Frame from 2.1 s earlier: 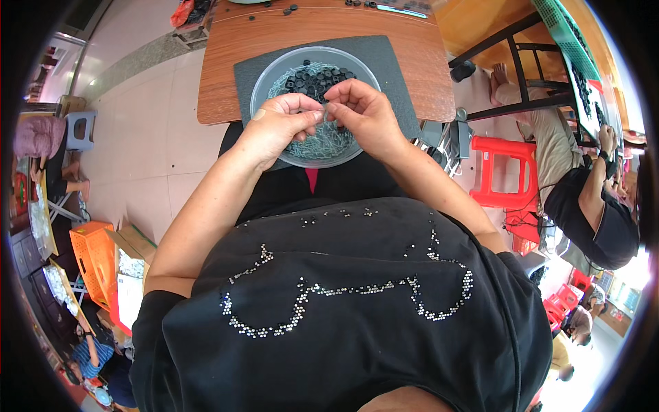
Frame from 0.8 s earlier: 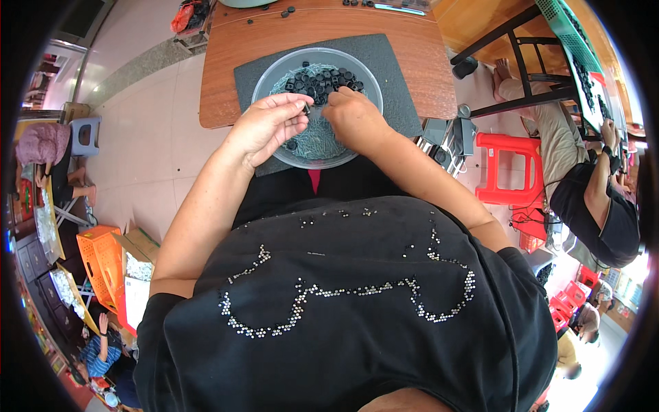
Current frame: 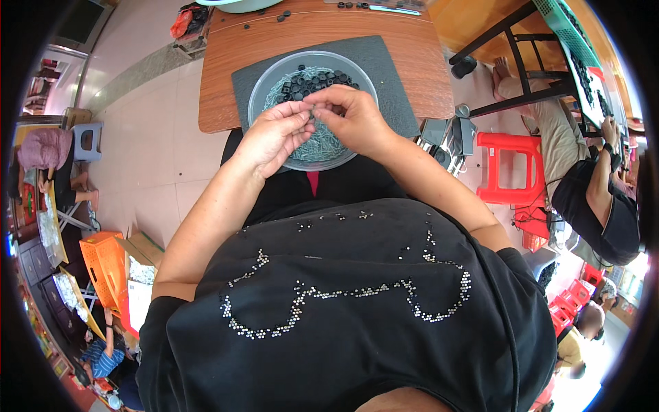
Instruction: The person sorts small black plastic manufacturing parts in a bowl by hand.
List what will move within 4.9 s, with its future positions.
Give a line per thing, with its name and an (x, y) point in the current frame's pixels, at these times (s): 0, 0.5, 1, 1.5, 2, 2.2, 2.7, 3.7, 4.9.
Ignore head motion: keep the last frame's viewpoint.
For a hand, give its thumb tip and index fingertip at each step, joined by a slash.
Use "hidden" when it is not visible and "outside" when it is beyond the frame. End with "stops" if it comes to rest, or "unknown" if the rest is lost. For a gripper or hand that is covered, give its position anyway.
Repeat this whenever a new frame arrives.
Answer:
small black plastic cap: hidden hidden hidden hidden hidden hidden (307, 123) (307, 106) (313, 110)
left hand: (307, 109)/(314, 106) (305, 104)/(315, 101) (307, 104)/(313, 101) (307, 105)/(312, 103) (307, 107)/(313, 105) (310, 109)/(316, 106) (305, 102)/(316, 93) (310, 109)/(318, 85) (307, 104)/(316, 98)
right hand: (320, 109)/(313, 100) (323, 109)/(322, 107) (327, 112)/(326, 109) (331, 110)/(327, 108) (325, 113)/(327, 112) (324, 112)/(326, 111) (323, 111)/(315, 96) (326, 118)/(328, 110) (329, 113)/(329, 102)

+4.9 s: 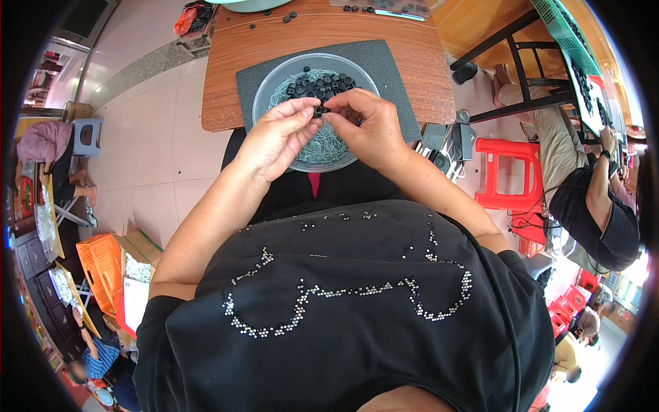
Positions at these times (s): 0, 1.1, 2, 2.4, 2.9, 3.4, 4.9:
small black plastic cap: (317, 111) (321, 104) (324, 98) (326, 97) (325, 98) (326, 99) hidden
left hand: (312, 105)/(320, 100) (313, 103)/(322, 89) (316, 99)/(326, 84) (320, 101)/(328, 82) (327, 106)/(329, 81) (328, 106)/(334, 85) (307, 128)/(309, 103)
right hand: (333, 114)/(333, 103) (332, 112)/(338, 98) (338, 107)/(340, 95) (336, 108)/(340, 97) (339, 106)/(340, 98) (341, 102)/(346, 89) (343, 105)/(340, 102)

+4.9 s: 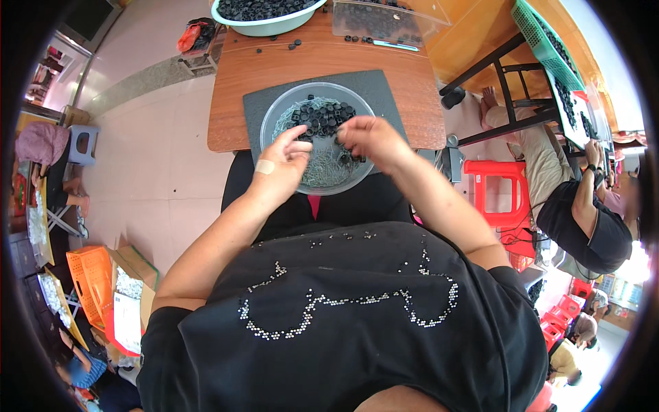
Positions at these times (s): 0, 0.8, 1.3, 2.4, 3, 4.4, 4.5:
left hand: (310, 153)/(313, 129) (315, 139)/(312, 127) (309, 140)/(301, 131) (315, 127)/(313, 123) (320, 130)/(324, 125) (323, 125)/(334, 118) (323, 124)/(332, 119)
right hand: (344, 132)/(342, 129) (331, 128)/(332, 126) (323, 124)/(325, 121) (348, 129)/(347, 124) (340, 136)/(339, 134) (339, 135)/(335, 120) (340, 135)/(336, 120)

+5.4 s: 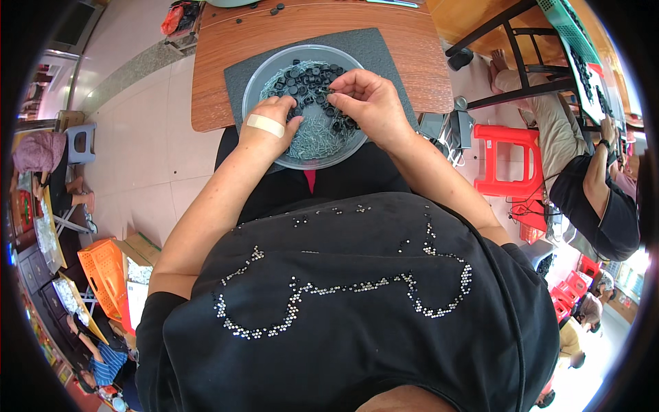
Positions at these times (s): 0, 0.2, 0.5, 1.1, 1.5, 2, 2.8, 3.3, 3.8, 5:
small black plastic cap: (329, 95) (329, 93) (324, 95) (322, 99) (324, 94) (323, 93) (319, 94) (318, 103) (317, 117) (328, 101)
small black plastic cap: hidden hidden (298, 102) (312, 99) (316, 93) (318, 92) (316, 94) (317, 103) (316, 118) (327, 102)
left hand: (300, 116)/(293, 104) (300, 114)/(293, 103) (303, 108)/(298, 98) (318, 106)/(318, 88) (316, 102)/(320, 82) (311, 92)/(319, 75) (314, 97)/(321, 79) (325, 112)/(328, 89) (319, 116)/(331, 103) (282, 120)/(289, 91)
right hand: (333, 96)/(333, 89) (333, 96)/(333, 88) (329, 100)/(330, 93) (329, 104)/(329, 92) (332, 100)/(334, 88) (333, 100)/(336, 88) (333, 100)/(332, 90) (331, 107)/(332, 99) (324, 116)/(321, 115) (330, 110)/(333, 94)

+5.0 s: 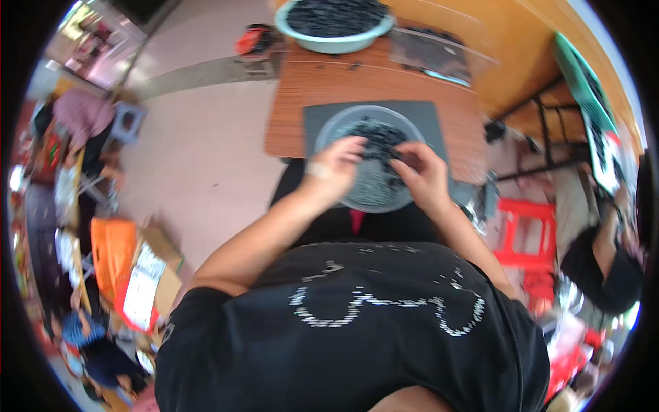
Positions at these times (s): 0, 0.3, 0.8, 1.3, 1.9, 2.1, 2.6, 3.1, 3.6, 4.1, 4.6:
small black plastic cap: (394, 154) (410, 137) hidden hidden hidden hidden hidden hidden hidden hidden hidden
small black plastic cap: (393, 154) (409, 137) hidden hidden hidden hidden hidden hidden hidden hidden hidden
small black plastic cap: hidden hidden hidden hidden hidden hidden hidden (363, 150) (374, 155) (376, 160) (374, 154)
left hand: (352, 161)/(363, 139) (303, 160)/(308, 138) (311, 165)/(316, 151) (313, 163)/(319, 150) (353, 171)/(354, 162) (352, 168)/(353, 162) (350, 169)/(351, 162) (359, 146)/(365, 145) (369, 148)/(376, 148) (373, 155)/(380, 156) (369, 153)/(376, 150)
right hand: (395, 162)/(399, 149) (407, 144)/(415, 132) (449, 52)/(448, 50) (387, 147)/(386, 142) (394, 162)/(394, 161) (381, 168)/(382, 167) (376, 167)/(376, 164) (389, 156)/(387, 150) (386, 154)/(384, 152) (382, 158)/(383, 157) (380, 161)/(377, 150)

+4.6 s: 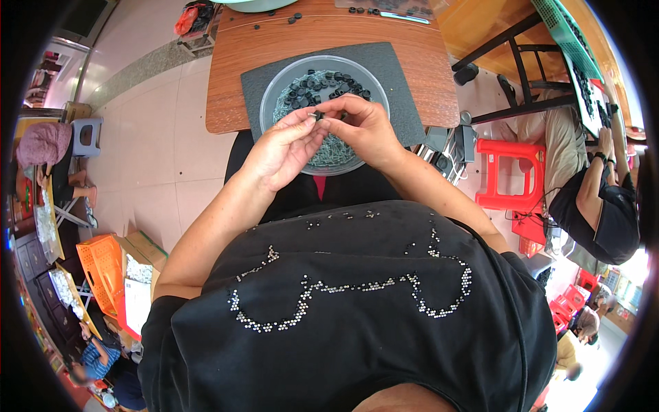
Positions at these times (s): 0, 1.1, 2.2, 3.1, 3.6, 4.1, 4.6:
small black plastic cap: (318, 115) (335, 98) (333, 103) (331, 104) (330, 104) (331, 105) (337, 106)
small black plastic cap: hidden (310, 102) (327, 100) stops
left hand: (312, 115)/(322, 109) (316, 103)/(312, 96) (322, 103)/(326, 91) (318, 99)/(327, 91) (316, 101)/(328, 90) (314, 97)/(322, 90) (313, 96)/(320, 85)
right hand: (326, 122)/(321, 110) (341, 101)/(343, 93) (340, 109)/(344, 100) stops

